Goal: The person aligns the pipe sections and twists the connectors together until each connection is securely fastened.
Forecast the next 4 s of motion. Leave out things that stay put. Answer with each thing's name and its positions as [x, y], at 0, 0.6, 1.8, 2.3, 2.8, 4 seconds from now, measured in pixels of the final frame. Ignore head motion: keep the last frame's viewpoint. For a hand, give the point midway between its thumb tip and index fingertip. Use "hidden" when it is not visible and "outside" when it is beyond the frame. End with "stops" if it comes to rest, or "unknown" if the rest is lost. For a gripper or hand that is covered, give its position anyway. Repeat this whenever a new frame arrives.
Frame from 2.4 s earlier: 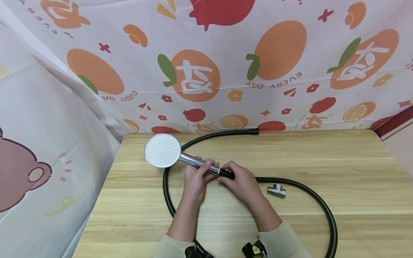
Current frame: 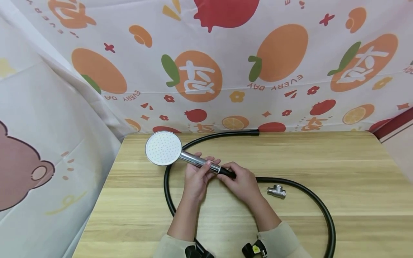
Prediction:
chrome shower head: [176, 152] [175, 154] [175, 159] stops
left hand: [195, 157] [197, 159] [202, 164] stops

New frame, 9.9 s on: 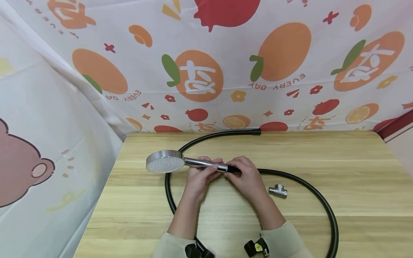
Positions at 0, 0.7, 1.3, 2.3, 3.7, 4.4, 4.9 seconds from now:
chrome shower head: [178, 161] [179, 159] [177, 158] [176, 160] [176, 160] [173, 165] [173, 168]
left hand: [204, 164] [203, 163] [200, 166] [201, 160] [198, 164] [191, 160] [191, 164]
right hand: [215, 170] [214, 171] [210, 173] [214, 171] [212, 172] [218, 169] [238, 171]

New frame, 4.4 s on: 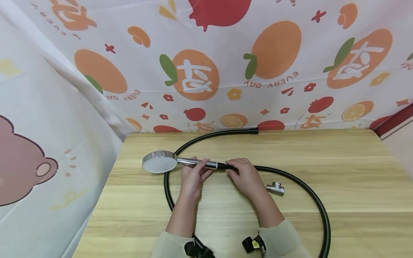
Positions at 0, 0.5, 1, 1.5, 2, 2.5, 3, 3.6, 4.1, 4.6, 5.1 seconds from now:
black shower hose: [292, 177] [295, 179] [275, 171] [288, 176] [288, 176] [288, 176] [288, 176] [273, 170] [279, 169] [276, 166] [274, 165]
chrome T-shaped valve connector: [276, 188] [276, 188] [276, 188] [276, 188] [278, 189] [268, 187] [236, 167] [231, 166] [224, 161] [224, 157] [216, 153]
left hand: [189, 159] [189, 162] [185, 169] [209, 151] [271, 188] [259, 192] [230, 163] [226, 166] [220, 161] [216, 154] [205, 148]
right hand: [215, 167] [235, 168] [262, 179] [273, 185] [284, 181] [280, 173] [249, 145] [244, 136] [259, 131] [287, 127] [286, 132]

